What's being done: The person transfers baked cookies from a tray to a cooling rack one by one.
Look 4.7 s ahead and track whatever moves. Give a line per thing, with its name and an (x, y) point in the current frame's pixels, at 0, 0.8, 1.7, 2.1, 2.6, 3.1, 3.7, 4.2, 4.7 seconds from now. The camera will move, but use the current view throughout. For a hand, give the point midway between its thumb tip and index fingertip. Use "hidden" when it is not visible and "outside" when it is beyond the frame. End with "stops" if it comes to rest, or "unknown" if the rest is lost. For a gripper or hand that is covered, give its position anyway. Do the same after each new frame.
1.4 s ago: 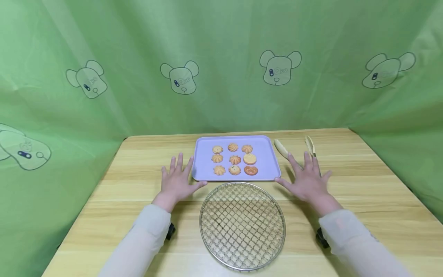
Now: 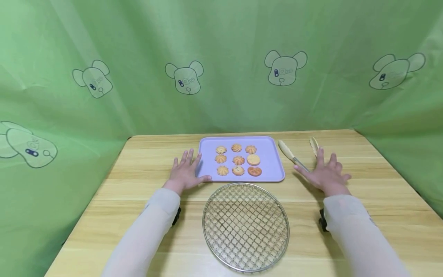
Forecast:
metal tongs with cream tips: (296, 160) (296, 160) (297, 161) (297, 161) (297, 159) (294, 154) (284, 154) (281, 157) (280, 160)
right hand: (318, 156) (323, 158) (320, 162) (320, 163) (321, 162) (318, 156) (309, 154) (307, 156) (303, 158)

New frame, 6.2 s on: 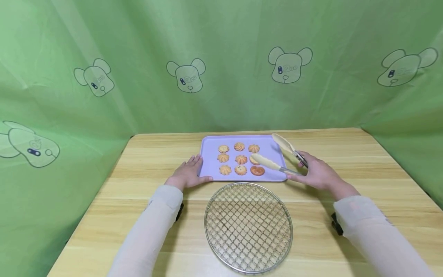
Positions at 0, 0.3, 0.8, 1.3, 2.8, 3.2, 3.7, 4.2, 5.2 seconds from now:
metal tongs with cream tips: (281, 168) (282, 171) (284, 174) (286, 176) (283, 175) (283, 174) (283, 174) (285, 171) (278, 182)
brown pretzel-shaped cookie: (258, 170) (258, 170) (258, 170) (258, 170) (258, 170) (256, 170) (256, 170) (257, 164) (246, 176)
right hand: (302, 162) (302, 165) (302, 168) (303, 171) (299, 169) (300, 168) (299, 170) (303, 168) (295, 178)

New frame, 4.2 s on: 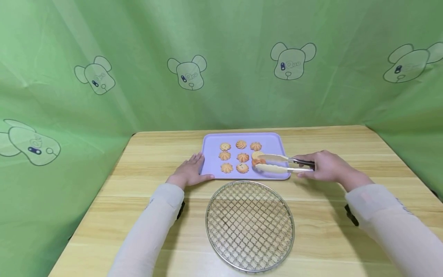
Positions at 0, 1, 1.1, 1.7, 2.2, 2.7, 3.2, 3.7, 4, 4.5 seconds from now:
metal tongs with cream tips: (287, 169) (280, 181) (279, 183) (269, 193) (260, 203) (254, 210) (251, 217) (250, 220) (252, 220) (253, 218)
brown pretzel-shaped cookie: (259, 162) (248, 175) (246, 177) (236, 190) (227, 204) (220, 213) (216, 221) (217, 226) stops
right hand: (305, 167) (297, 177) (296, 178) (286, 187) (276, 195) (269, 202) (265, 207) (264, 209) (265, 209) (266, 205)

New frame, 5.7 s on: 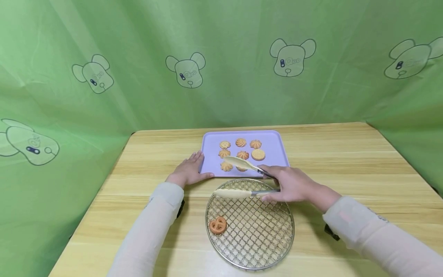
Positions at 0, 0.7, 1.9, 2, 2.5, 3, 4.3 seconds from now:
metal tongs with cream tips: (252, 193) (259, 179) (267, 173) (267, 173) (266, 173) (263, 172) (268, 177)
right hand: (270, 180) (278, 170) (285, 168) (285, 168) (284, 167) (281, 167) (286, 172)

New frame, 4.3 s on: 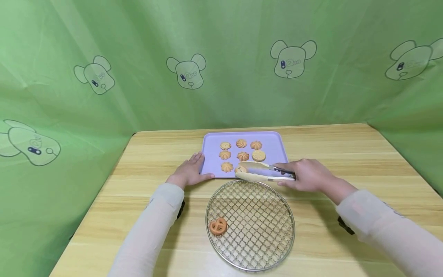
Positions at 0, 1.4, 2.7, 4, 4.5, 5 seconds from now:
metal tongs with cream tips: (268, 178) (268, 206) (269, 232) (271, 236) (271, 224) (266, 209)
round cookie with dark specks: (241, 171) (234, 204) (233, 238) (236, 246) stops
right hand: (287, 173) (283, 198) (281, 219) (282, 220) (283, 208) (280, 193)

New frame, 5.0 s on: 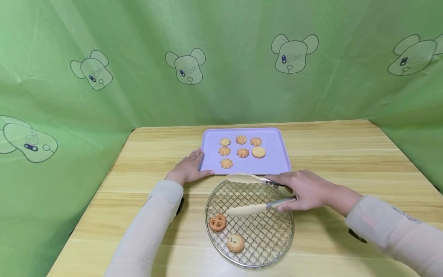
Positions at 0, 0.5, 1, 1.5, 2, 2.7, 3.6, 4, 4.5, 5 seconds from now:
metal tongs with cream tips: (267, 206) (259, 191) (252, 180) (248, 172) (247, 170) (247, 170) (249, 167) (254, 165) (263, 172) (271, 182)
golden flower-shaped cookie: (226, 163) (226, 163) (226, 163) (226, 163) (226, 163) (227, 162) (228, 159) (229, 155) (236, 163) (240, 174)
right hand: (281, 190) (277, 178) (272, 169) (269, 164) (267, 165) (266, 165) (267, 163) (273, 162) (282, 168) (290, 176)

